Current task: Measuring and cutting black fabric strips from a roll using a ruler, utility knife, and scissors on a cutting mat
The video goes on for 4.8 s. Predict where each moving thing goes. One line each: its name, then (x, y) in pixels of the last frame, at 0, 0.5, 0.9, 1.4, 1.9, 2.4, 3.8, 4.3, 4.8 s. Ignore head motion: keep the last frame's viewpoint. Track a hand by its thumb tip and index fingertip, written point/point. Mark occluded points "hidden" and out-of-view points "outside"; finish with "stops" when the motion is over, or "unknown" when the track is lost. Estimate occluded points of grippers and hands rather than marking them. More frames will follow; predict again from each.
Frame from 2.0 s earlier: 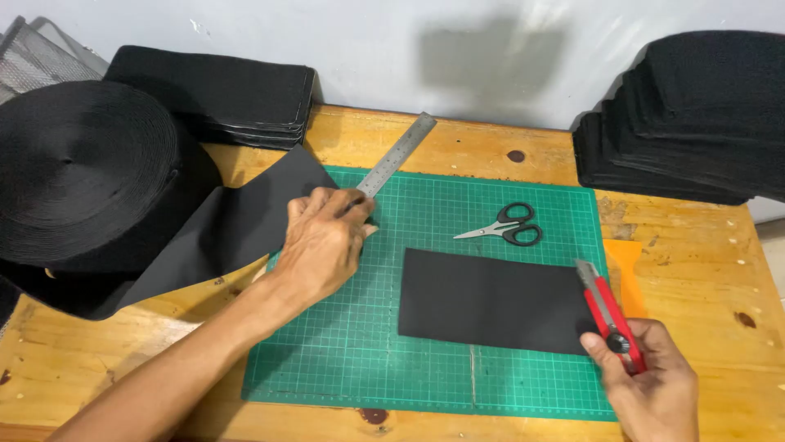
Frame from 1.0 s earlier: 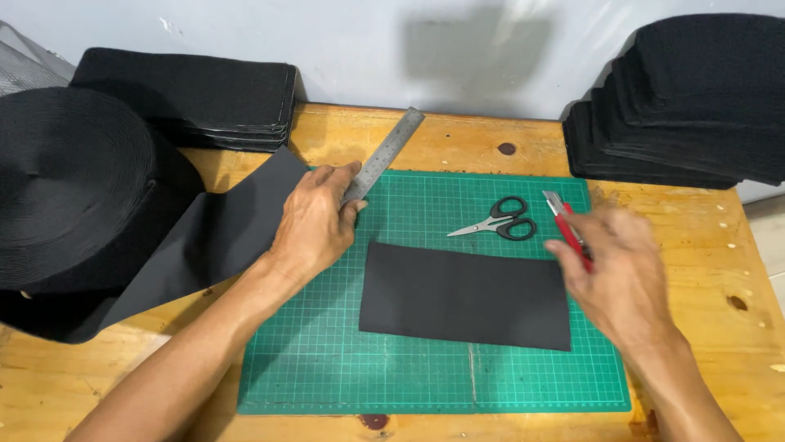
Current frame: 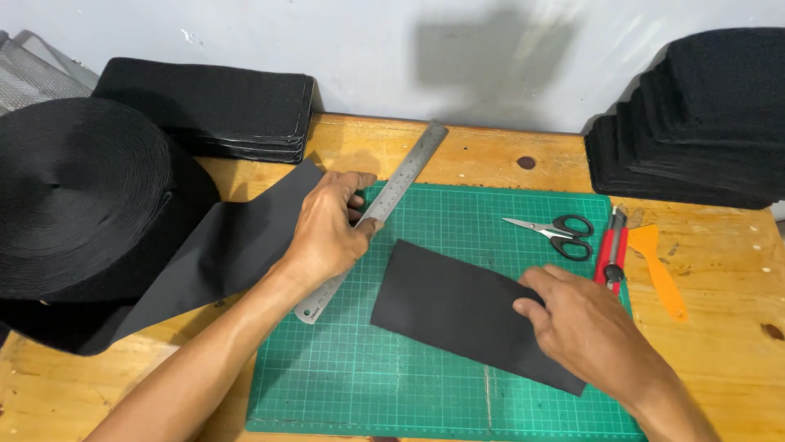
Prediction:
steel ruler: (374, 219) (375, 213) (372, 207) (370, 197) (382, 276) (367, 297) (359, 237) (396, 245) (359, 221)
rectangular black fabric piece: (476, 312) (468, 287) (470, 287) (464, 285) (462, 276) (462, 255) (456, 254) (452, 258) (470, 261)
left hand: (378, 226)/(375, 183) (378, 210)/(377, 182) (372, 207)/(384, 193) (366, 194)/(375, 187) (396, 269)/(405, 264) (372, 290)/(386, 293) (387, 245)/(382, 218) (423, 260)/(401, 223) (377, 229)/(364, 199)
right hand: (520, 301)/(525, 293) (504, 301)/(498, 277) (504, 298)/(504, 277) (501, 300)/(498, 295) (506, 292)/(508, 269) (506, 308)/(501, 291) (490, 302)/(499, 269) (483, 294)/(503, 253) (503, 296)/(512, 247)

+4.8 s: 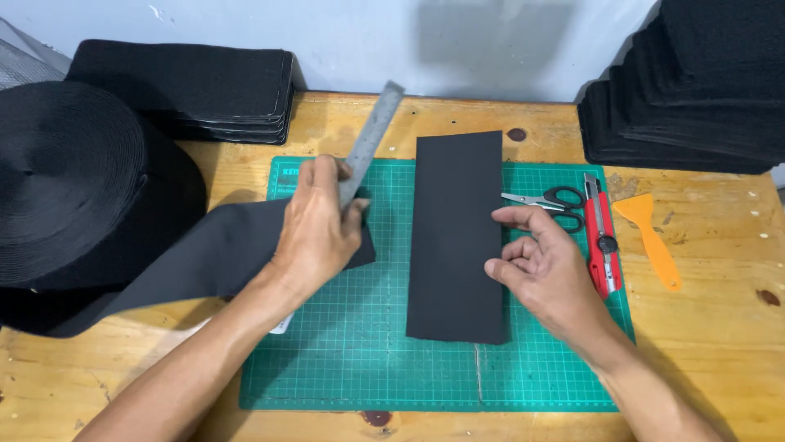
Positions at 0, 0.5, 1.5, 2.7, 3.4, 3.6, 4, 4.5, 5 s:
steel ruler: (342, 200) (332, 199) (328, 200) (332, 211) (340, 309) (352, 310) (352, 313) (350, 333) (353, 337)
rectangular black fabric piece: (457, 237) (458, 236) (449, 247) (455, 259) (456, 247) stops
left hand: (362, 208)/(347, 178) (357, 200)/(355, 187) (400, 228)/(409, 211) (351, 201)/(346, 170) (377, 300)/(382, 306) (382, 326)/(382, 311) (387, 325)/(388, 306) (389, 346)/(385, 328) (390, 347)/(389, 331)
right hand: (491, 271)/(500, 222) (493, 260)/(497, 215) (507, 239)/(516, 206) (495, 244)/(504, 219) (496, 236)/(503, 219) (496, 237)/(493, 219) (473, 284)/(458, 255) (471, 310)/(455, 258) (471, 315)/(455, 258)

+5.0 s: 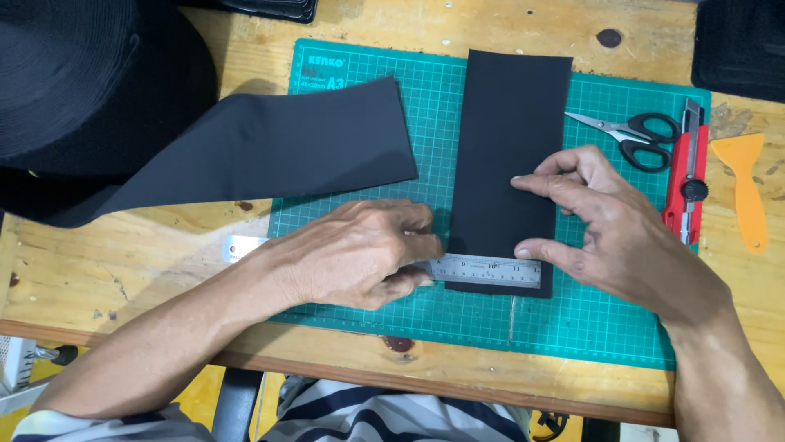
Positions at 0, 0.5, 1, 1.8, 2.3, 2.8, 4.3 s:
right hand: (519, 254)/(509, 187) (518, 275)/(509, 187) stops

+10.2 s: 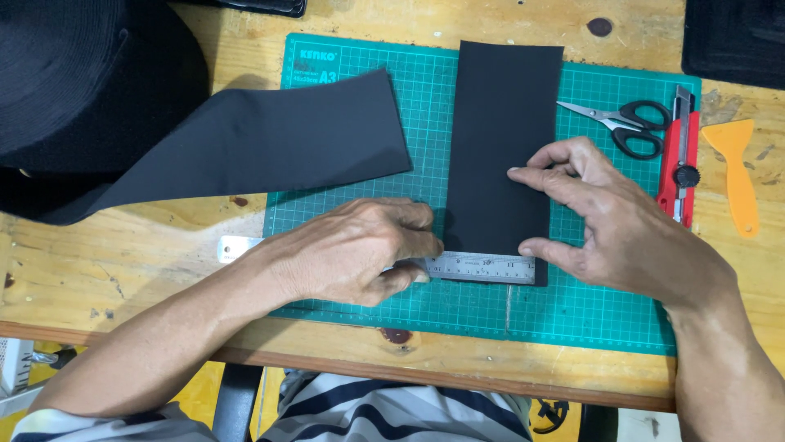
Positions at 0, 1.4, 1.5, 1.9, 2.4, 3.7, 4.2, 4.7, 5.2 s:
red utility knife: (681, 160) (681, 160) (681, 160) (681, 160) (681, 160) (673, 178) (615, 338) (562, 338) (555, 339)
left hand: (421, 271)/(434, 259) (417, 269)/(430, 262) (416, 268)/(429, 263) (419, 269)/(432, 262) (444, 258)/(437, 268) (484, 273)/(506, 288) (490, 274)/(515, 285) (487, 276)/(524, 283) (484, 272)/(526, 285)
right hand: (524, 258)/(508, 175) (516, 268)/(507, 175) (517, 269)/(506, 175) (513, 271)/(506, 174) (510, 271)/(506, 173) (667, 171)/(695, 141) (596, 336)/(625, 278) (550, 340)/(564, 293) (542, 340)/(558, 293)

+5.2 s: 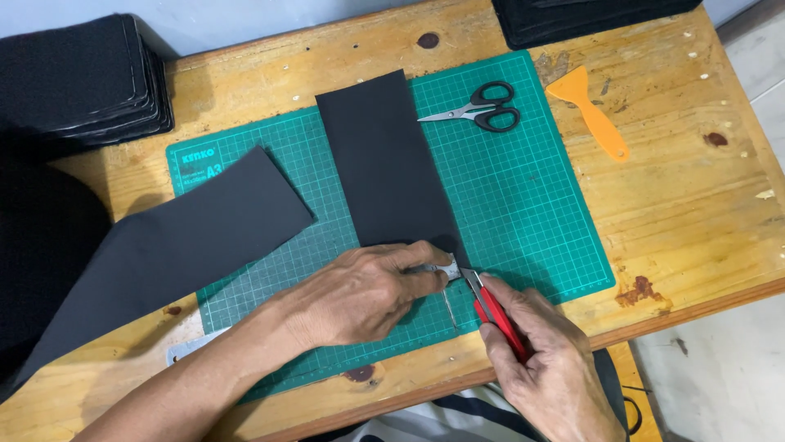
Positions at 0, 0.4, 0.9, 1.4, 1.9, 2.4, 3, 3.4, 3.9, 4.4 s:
red utility knife: (498, 319) (499, 319) (492, 323) (482, 323) (483, 321) (485, 325) (492, 327) (488, 326) stops
right hand: (488, 325)/(484, 278) (488, 326)/(484, 278) (481, 333)/(479, 280) (482, 332)/(476, 281) (478, 338)/(475, 280) (485, 349)/(476, 285) (487, 326)/(481, 274) (482, 327)/(480, 276) (480, 327)/(477, 274) (480, 344)/(473, 277)

